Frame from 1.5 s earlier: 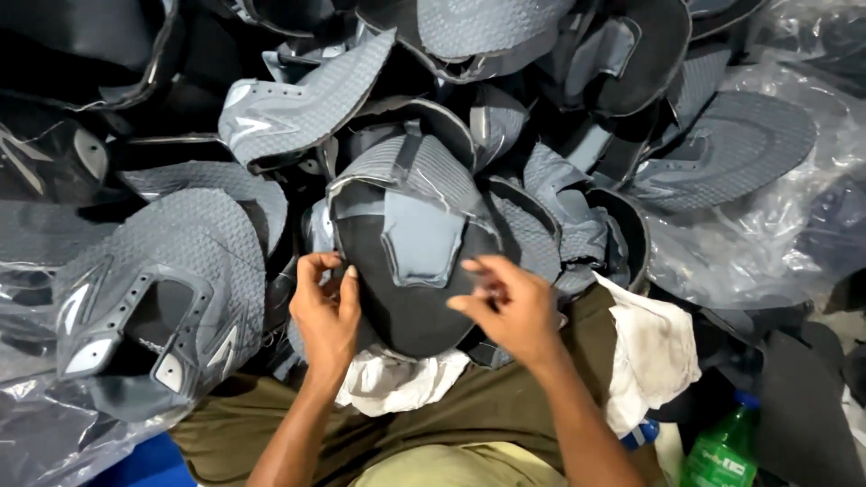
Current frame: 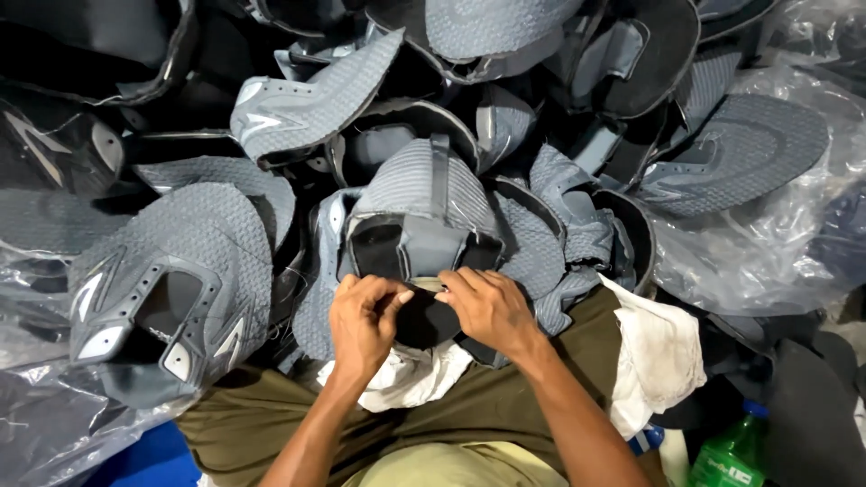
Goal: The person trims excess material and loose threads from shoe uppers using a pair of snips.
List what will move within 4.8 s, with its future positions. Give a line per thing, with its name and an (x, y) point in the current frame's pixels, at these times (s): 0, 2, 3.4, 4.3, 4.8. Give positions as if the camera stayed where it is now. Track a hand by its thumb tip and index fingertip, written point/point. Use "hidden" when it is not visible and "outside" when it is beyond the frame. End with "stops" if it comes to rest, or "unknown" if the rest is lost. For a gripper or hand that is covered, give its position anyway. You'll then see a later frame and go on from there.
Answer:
red-handled thread snips: (430, 284) (434, 286) (456, 301) (378, 257) (367, 257)
right hand: (440, 295)/(445, 279) (431, 296)/(439, 276) (437, 319)/(449, 287) (377, 273)/(392, 253) (369, 271)/(385, 254)

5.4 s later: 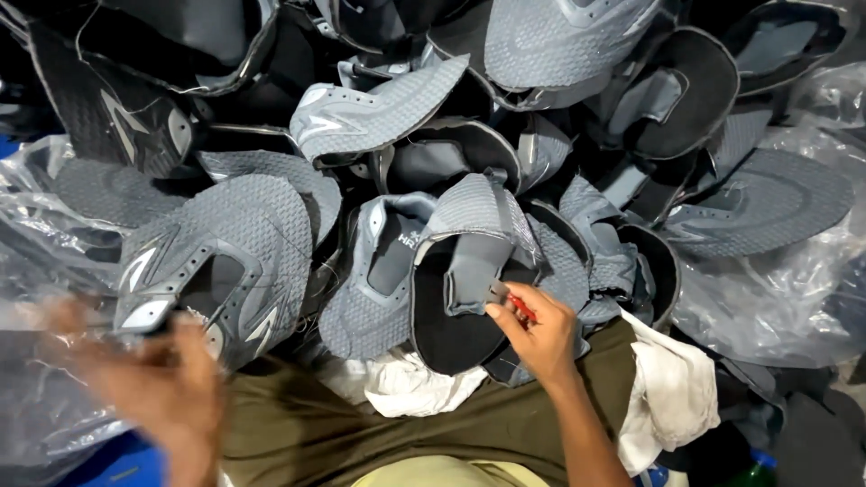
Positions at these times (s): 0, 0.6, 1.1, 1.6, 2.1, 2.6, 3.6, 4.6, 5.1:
grey knit shoe upper: (471, 271) (437, 290) (393, 259) (404, 269) (384, 270) (385, 282) (386, 239) (372, 243) (387, 260)
red-handled thread snips: (514, 304) (584, 327) (495, 276) (495, 291) (490, 289) (491, 290) (499, 221) (516, 235) (521, 229)
left hand: (193, 326)/(122, 305) (389, 315)/(395, 308) (340, 302)/(309, 272) (387, 252)/(389, 221) (208, 242)/(198, 237) (363, 323)/(355, 299) (460, 260)/(456, 198) (455, 260)/(467, 226) (455, 241)/(456, 230)
right hand: (491, 307)/(505, 288) (549, 329)/(551, 300) (464, 285)/(479, 298) (462, 299)/(475, 305) (459, 298)/(464, 301) (464, 302)/(461, 285) (478, 214)/(475, 225) (488, 228)/(484, 239) (494, 225)/(490, 232)

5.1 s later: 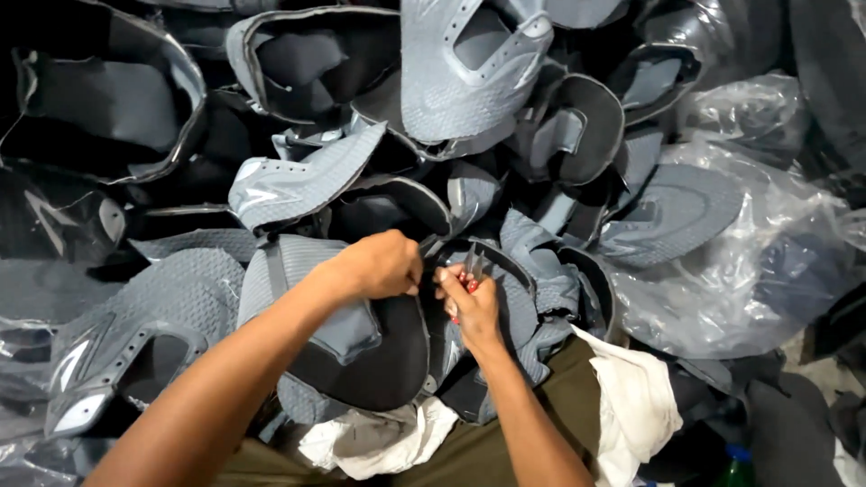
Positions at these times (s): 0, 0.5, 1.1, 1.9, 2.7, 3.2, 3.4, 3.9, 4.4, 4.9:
grey knit shoe upper: (345, 325) (352, 328) (348, 331) (348, 329) (332, 364) (388, 375) (388, 378) (397, 329) (391, 322) (400, 316)
red-handled thread snips: (470, 273) (473, 315) (429, 289) (425, 279) (439, 296) (497, 313) (509, 308) (506, 304) (483, 308) (485, 314)
left hand: (408, 295)/(408, 284) (417, 278)/(422, 271) (423, 269)/(410, 261) (408, 242)/(397, 243) (266, 401)/(254, 371) (331, 386)/(325, 355) (330, 392)/(323, 354) (337, 344)/(339, 314) (369, 329)/(362, 304) (404, 302)/(399, 290)
right hand: (443, 274)/(442, 281) (461, 320)/(472, 304) (415, 294)/(429, 290) (427, 289)/(428, 297) (413, 305)/(413, 309) (470, 309)/(462, 307) (483, 308)/(473, 308) (492, 309)/(485, 311) (451, 308)/(451, 294) (456, 321)/(480, 289)

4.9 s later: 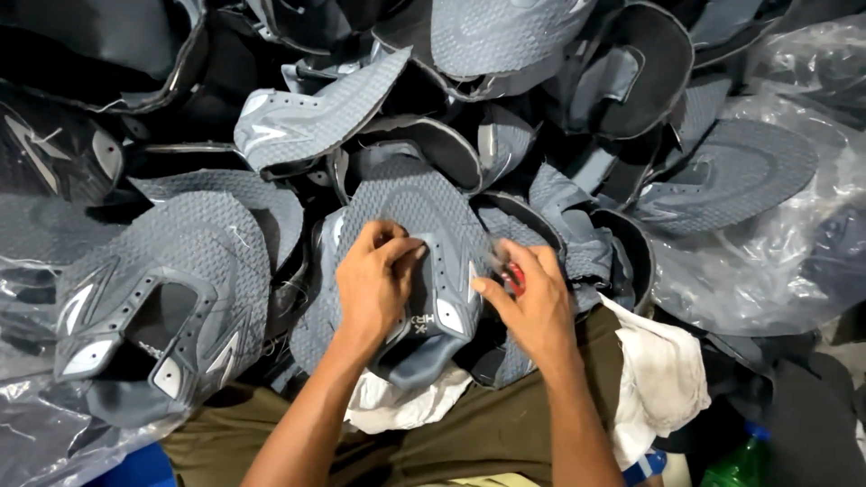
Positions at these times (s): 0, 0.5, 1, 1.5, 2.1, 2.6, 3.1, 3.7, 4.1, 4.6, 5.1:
grey knit shoe upper: (413, 271) (411, 267) (411, 266) (404, 268) (407, 265) (407, 269) (397, 287) (393, 289) (383, 295) (359, 279) (381, 266)
red-handled thread snips: (507, 273) (449, 248) (458, 248) (451, 257) (424, 243) (504, 259) (488, 269) (483, 274) (481, 275) (468, 274) (469, 271)
left hand: (419, 256)/(414, 243) (413, 252)/(409, 250) (373, 235)/(369, 230) (381, 254)/(382, 247) (382, 244)/(373, 242) (218, 254)/(209, 252) (402, 266)/(403, 250) (377, 218)/(366, 217) (386, 247)/(384, 228) (403, 253)/(399, 244) (242, 241)/(245, 247)
right hand: (475, 279)/(502, 245) (446, 262)/(457, 239) (448, 257)/(468, 239) (436, 272)/(449, 238) (416, 259)/(429, 235) (476, 265)/(489, 241) (459, 276)/(463, 247) (456, 286)/(459, 253) (456, 293)/(460, 262) (444, 287)/(447, 258) (448, 280)/(451, 253)

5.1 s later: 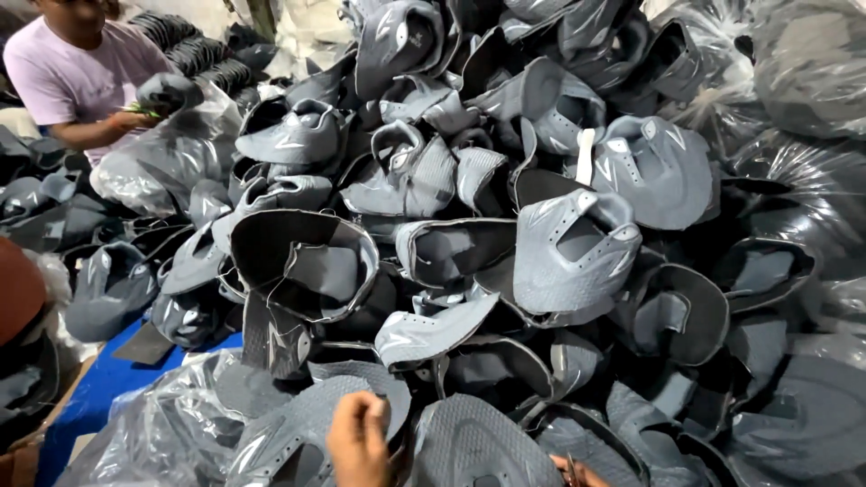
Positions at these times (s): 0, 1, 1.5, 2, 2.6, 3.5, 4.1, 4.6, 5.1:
grey knit shoe upper: (480, 453) (486, 482) (479, 458) (483, 462) (491, 476) (518, 447) (482, 404) (486, 411) (489, 416)
red-handled thread snips: (571, 472) (585, 453) (578, 455) (584, 443) (593, 463) (639, 438) (584, 467) (539, 468) (528, 466)
left hand: (377, 405)/(378, 410) outside/(453, 454) (451, 465)/(447, 440) (456, 466)/(451, 437) (455, 473)/(454, 443) (447, 463)/(462, 437) (441, 460)/(444, 431) (435, 463)/(443, 433) (440, 470)/(450, 443)
right hand: (548, 479)/(552, 449) (549, 468)/(553, 431) (540, 455)/(549, 446) (552, 435)/(556, 442) (562, 467)/(571, 450) (613, 430)/(605, 422) (559, 486)/(570, 444) (523, 482)/(543, 451) (513, 480)/(533, 460)

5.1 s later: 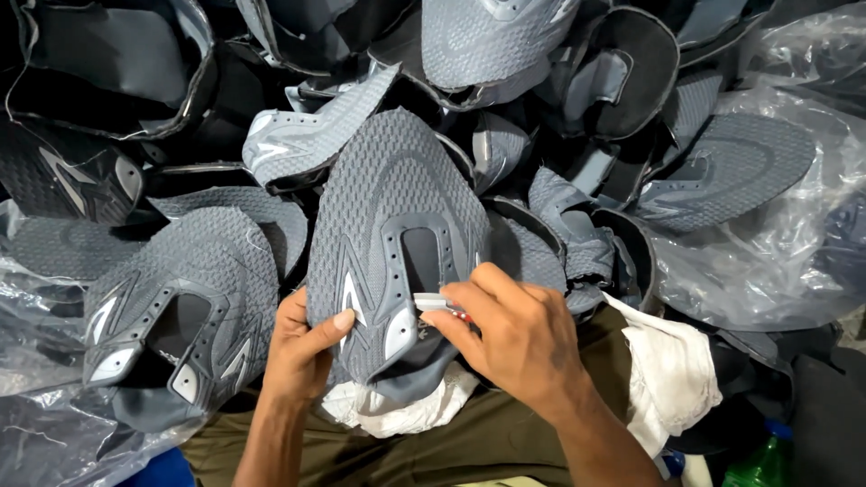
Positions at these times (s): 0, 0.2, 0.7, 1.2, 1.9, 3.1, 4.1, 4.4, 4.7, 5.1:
grey knit shoe upper: (398, 253) (400, 255) (408, 258) (408, 263) (402, 263) (396, 262) (421, 296) (424, 265) (512, 363) (451, 327)
red-handled thread snips: (444, 304) (450, 309) (472, 314) (461, 315) (457, 309) (510, 295) (573, 279) (600, 282) (609, 258) (548, 287)
left hand: (345, 319)/(354, 289) (353, 322)/(361, 294) (359, 323)/(366, 297) (359, 326)/(365, 300) (356, 328)/(361, 302) (338, 325)/(346, 290) (325, 376)/(363, 310) (359, 410)/(366, 352) (366, 372)/(371, 366) (341, 315)/(325, 278)
right hand: (428, 322)/(450, 298) (438, 322)/(459, 306) (461, 331)/(480, 302) (446, 335)/(465, 306) (452, 321)/(479, 313) (488, 305)/(495, 283) (553, 296)/(536, 284) (575, 310)/(557, 260) (599, 278)/(547, 249) (517, 301)/(539, 314)

